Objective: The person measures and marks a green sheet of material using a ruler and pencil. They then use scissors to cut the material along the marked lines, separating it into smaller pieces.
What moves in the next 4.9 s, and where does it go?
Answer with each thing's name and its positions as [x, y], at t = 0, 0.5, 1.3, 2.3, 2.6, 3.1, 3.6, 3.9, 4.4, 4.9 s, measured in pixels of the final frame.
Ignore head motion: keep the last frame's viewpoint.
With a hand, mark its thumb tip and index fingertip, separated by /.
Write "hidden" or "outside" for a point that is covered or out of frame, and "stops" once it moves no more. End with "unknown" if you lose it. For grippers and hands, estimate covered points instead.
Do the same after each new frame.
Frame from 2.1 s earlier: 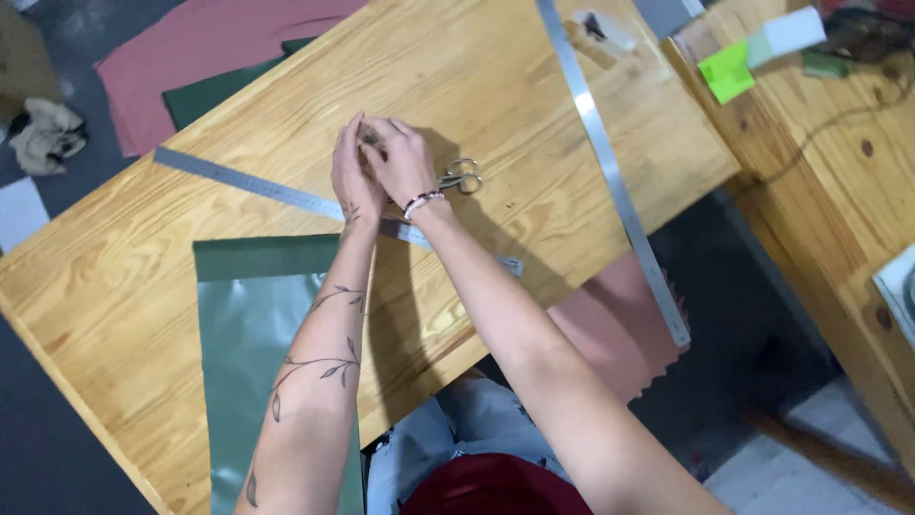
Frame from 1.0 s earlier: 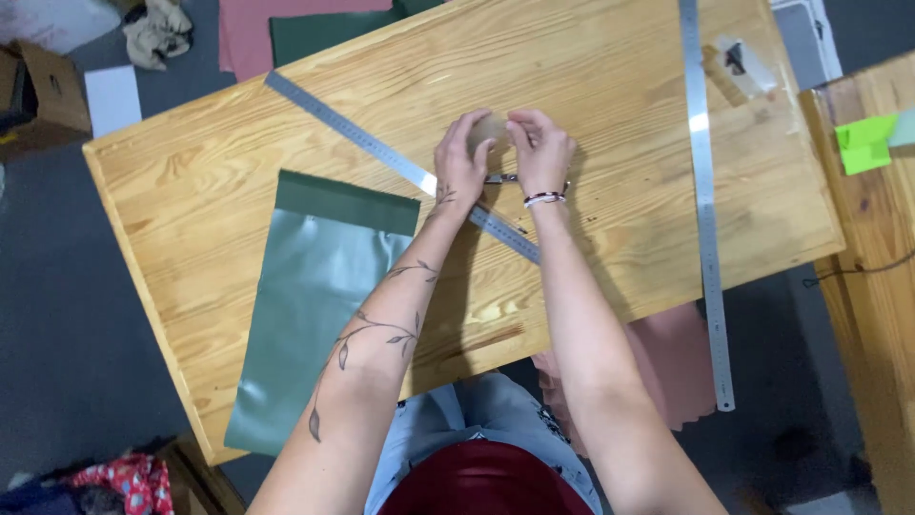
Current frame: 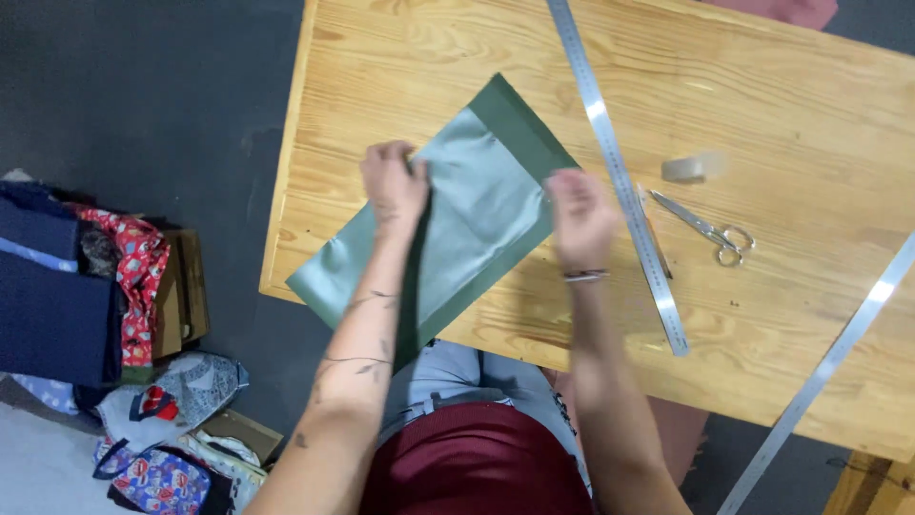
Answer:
folded green sheet: [436, 226] [435, 238] [438, 235] [443, 225] [446, 224] [447, 223] [448, 222] [448, 222] [449, 223] [459, 225]
left hand: [420, 161]/[410, 150] [424, 170]/[417, 179] [424, 175]/[427, 182] [482, 143]/[466, 117] [483, 141]/[470, 135] [484, 128]/[484, 129] [480, 128]/[478, 129] [482, 132]/[480, 129] [504, 147]/[492, 138] [503, 142]/[493, 135]
right hand: [551, 182]/[557, 175] [405, 200]/[410, 198] [404, 201]/[411, 206] [498, 150]/[500, 142] [499, 148]/[498, 144] [495, 142]/[494, 141] [498, 142]/[496, 138] [494, 137]/[502, 130] [512, 145]/[519, 145] [515, 146]/[515, 145]

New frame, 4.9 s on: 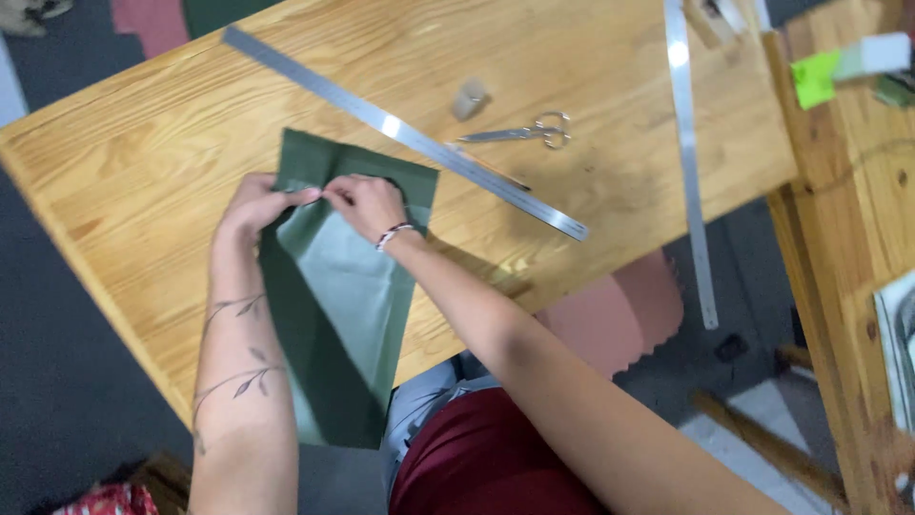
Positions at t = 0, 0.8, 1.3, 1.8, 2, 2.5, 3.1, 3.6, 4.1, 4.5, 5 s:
folded green sheet: [340, 289] [339, 282] [333, 287] [334, 289] [333, 289] [331, 287] [332, 289] [333, 284] [347, 275] [340, 277] [370, 293]
left hand: [319, 194]/[307, 194] [319, 196]/[294, 180] [314, 200]/[287, 191] [311, 199]/[291, 194] [324, 205]/[306, 196] [331, 213]/[320, 204] [352, 232]/[335, 208] [400, 234]/[381, 202] [244, 373]/[236, 369] [265, 373]/[261, 378] [267, 350]/[263, 355]
right hand: [327, 193]/[327, 191] [378, 211]/[379, 207] [361, 206]/[359, 204] [367, 209]/[364, 206] [363, 205]/[361, 204] [355, 201]/[353, 204] [348, 207]/[350, 192] [406, 203]/[411, 198] [323, 310]/[323, 306] [258, 404]/[268, 397] [247, 374]/[250, 376]

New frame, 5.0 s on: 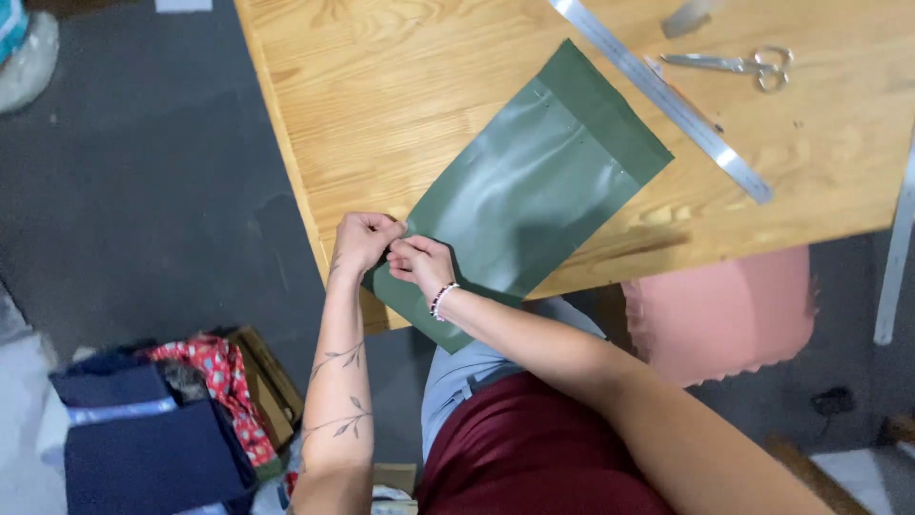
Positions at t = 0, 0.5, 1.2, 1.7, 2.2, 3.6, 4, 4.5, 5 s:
folded green sheet: [515, 200] [505, 202] [473, 194] [460, 196] stops
left hand: [408, 229]/[401, 234] [393, 215]/[389, 217] [361, 195]/[355, 202] [537, 202]/[542, 187] [568, 198]/[570, 173] [562, 195]/[565, 178] [561, 198]/[562, 181] [560, 203]/[568, 181] [559, 206]/[564, 169]
right hand: [391, 243]/[391, 247] [378, 238]/[375, 239] [383, 245]/[380, 243] [579, 186]/[584, 181] [573, 198]/[577, 191] [571, 188]/[572, 185] [572, 184]/[572, 181] [576, 178]/[583, 174] [568, 171]/[576, 176]

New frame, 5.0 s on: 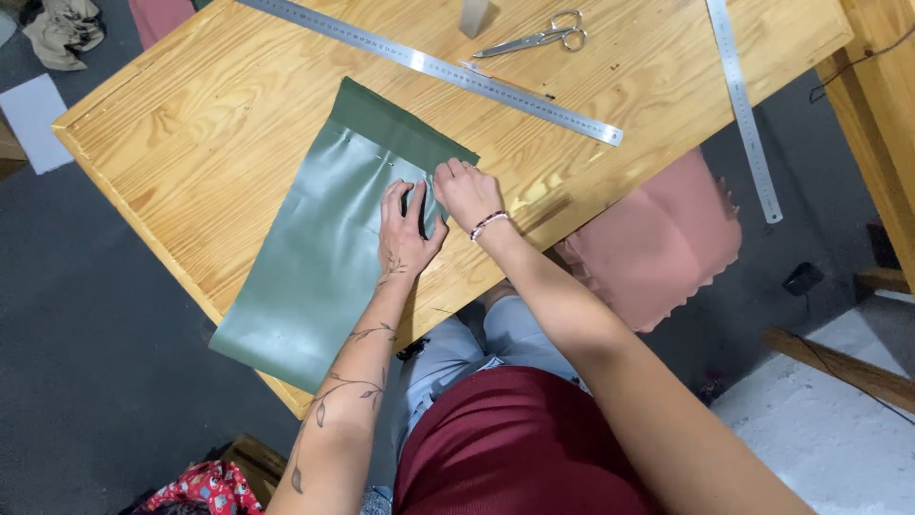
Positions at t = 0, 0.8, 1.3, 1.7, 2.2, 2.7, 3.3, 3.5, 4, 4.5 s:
folded green sheet: [343, 250] [343, 250] [343, 250] [343, 250] [343, 250] [334, 263] [326, 237] [333, 239] [340, 237] [373, 232]
metal scissors: [536, 39] [536, 39] [536, 39] [536, 39] [536, 39] [536, 39] [536, 39] [538, 40] [540, 67] [542, 121]
left hand: [437, 216]/[423, 183] [430, 213]/[419, 185] [382, 191]/[362, 162] [381, 190]/[363, 159] [382, 190]/[365, 159] [351, 198]/[305, 174] [311, 186]/[231, 203] [350, 255]/[249, 199] [361, 240]/[255, 245] [427, 267]/[384, 236]
right hand: [436, 181]/[446, 182] [455, 182]/[459, 178] [395, 151]/[396, 139] [510, 22]/[497, 17] outside [567, 104]/[567, 93] [565, 58]/[561, 21] [571, 50]/[559, 26] [568, 87]/[558, 70] [558, 152]/[570, 145]

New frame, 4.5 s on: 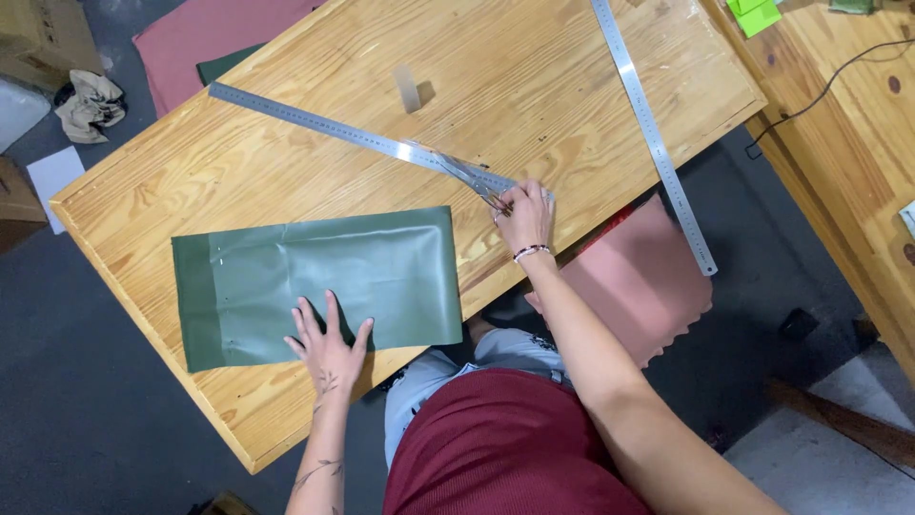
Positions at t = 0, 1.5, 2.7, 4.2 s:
folded green sheet: [317, 289] [326, 273] [321, 290] [319, 294]
metal scissors: [478, 186] [348, 326] [339, 414] [329, 406]
left hand: [370, 321]/[330, 293] [272, 372]/[248, 363] [288, 388]/[279, 375] [287, 390]/[279, 378]
right hand: [494, 213]/[504, 207] [341, 358]/[369, 353] [327, 444]/[351, 444] [321, 442]/[348, 445]

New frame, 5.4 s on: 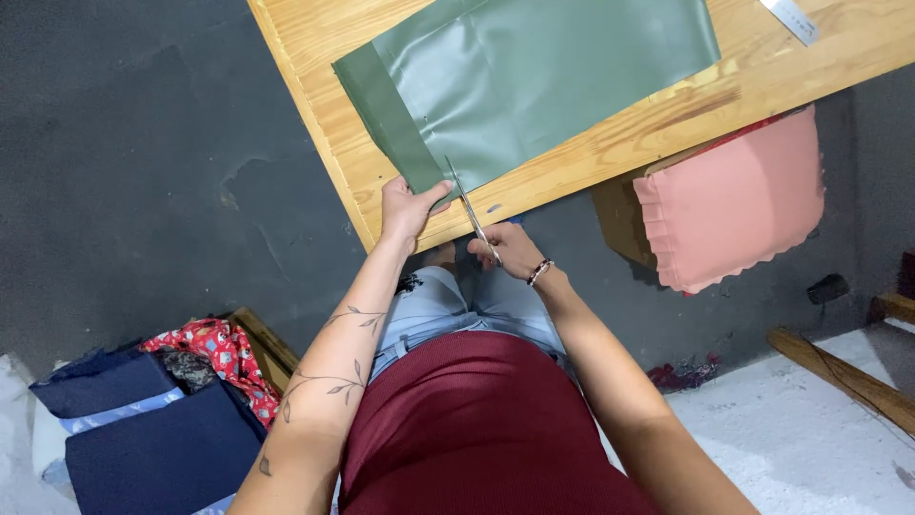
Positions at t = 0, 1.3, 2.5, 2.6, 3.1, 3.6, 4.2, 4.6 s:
folded green sheet: [526, 72] [522, 80] [515, 72] [516, 72] [511, 77] stops
metal scissors: [473, 217] [469, 222] [458, 211] [458, 213] [445, 194] [447, 195] [444, 191] [441, 187]
left hand: [453, 183]/[439, 174] [448, 190]/[436, 180] [446, 199]/[433, 187] [446, 201]/[432, 189] [441, 209]/[430, 194] stops
right hand: [459, 245]/[479, 261] [464, 249]/[481, 268] [444, 247]/[476, 260] [446, 245]/[477, 260] [433, 221]/[460, 242] [437, 227]/[465, 240] [432, 217]/[460, 236] [430, 213]/[457, 231]

